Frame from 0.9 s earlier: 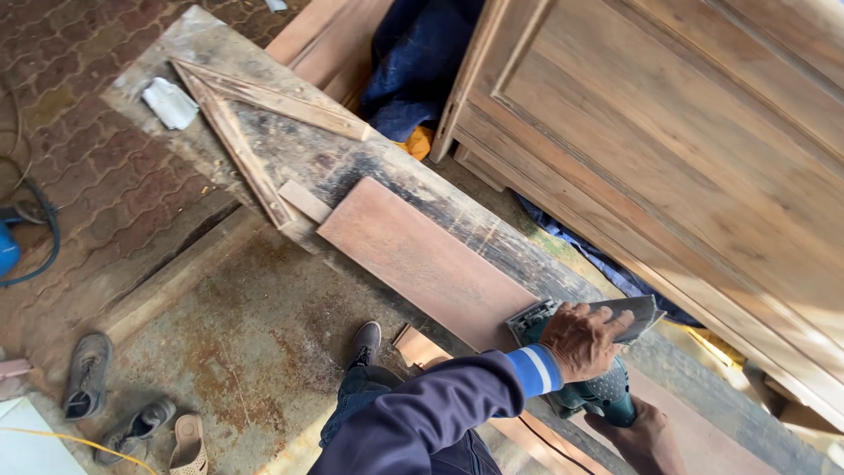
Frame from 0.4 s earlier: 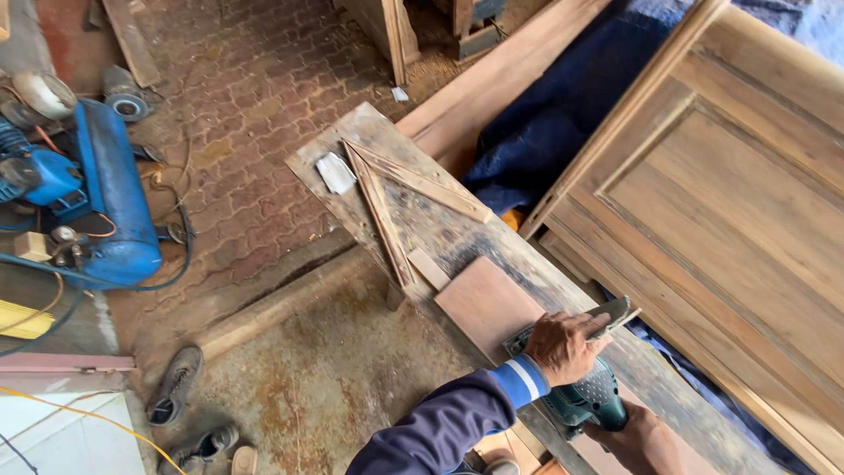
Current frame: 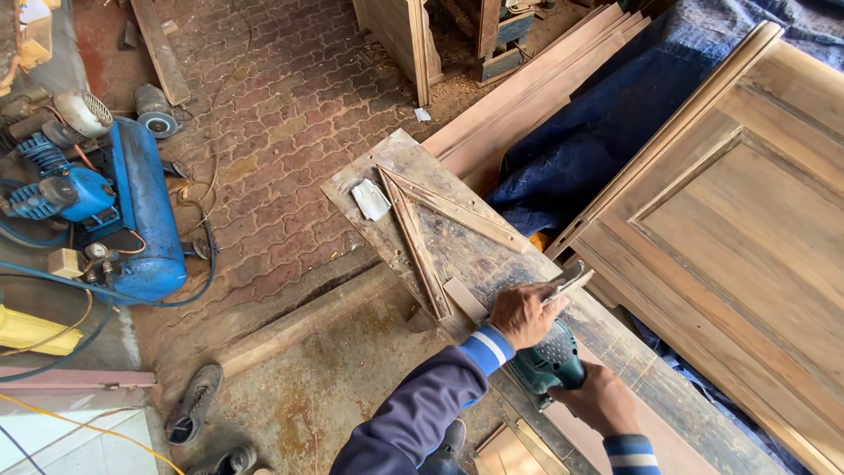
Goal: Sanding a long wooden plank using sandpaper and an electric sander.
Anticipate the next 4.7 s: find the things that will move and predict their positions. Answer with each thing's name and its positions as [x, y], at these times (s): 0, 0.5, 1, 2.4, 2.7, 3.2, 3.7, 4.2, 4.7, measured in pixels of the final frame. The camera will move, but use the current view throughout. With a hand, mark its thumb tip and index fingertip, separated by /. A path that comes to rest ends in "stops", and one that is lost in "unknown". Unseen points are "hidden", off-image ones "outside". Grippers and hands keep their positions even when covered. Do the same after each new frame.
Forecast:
teal electric sander: [543, 356] [584, 395] outside outside outside outside outside outside hidden
folded gray sandpaper: [568, 281] [616, 318] [780, 459] outside outside [629, 453] [626, 451] [633, 449] outside
left hand: [565, 296]/[563, 286] [615, 334]/[612, 317] outside/[770, 456] outside outside outside/[639, 459] outside/[630, 454] outside/[637, 450] outside
right hand: [554, 391]/[563, 380] [583, 428]/[593, 422] outside outside outside outside outside outside outside

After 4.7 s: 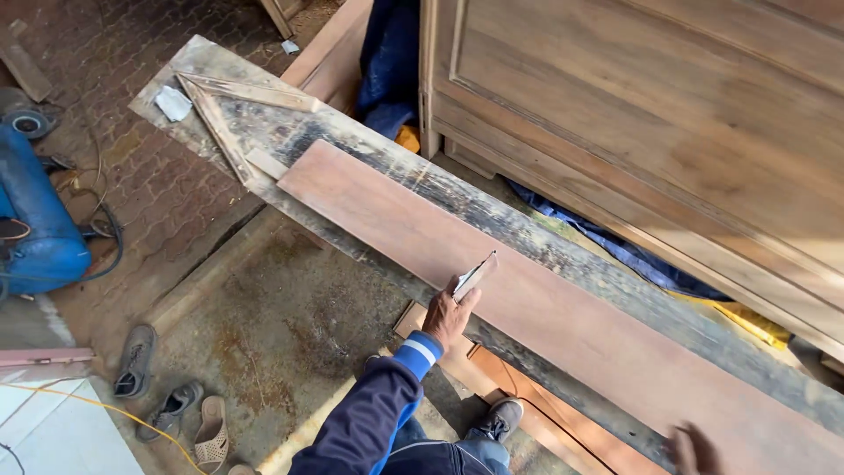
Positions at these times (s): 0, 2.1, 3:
folded gray sandpaper: [473, 276] [174, 36] hidden
long pinkish wooden plank: [541, 310] [541, 310] [481, 308]
left hand: [475, 286]/[468, 275] [242, 97]/[232, 46] [337, 178]/[314, 157]
right hand: [661, 437]/[661, 429] [466, 304]/[463, 305] [433, 286]/[422, 278]

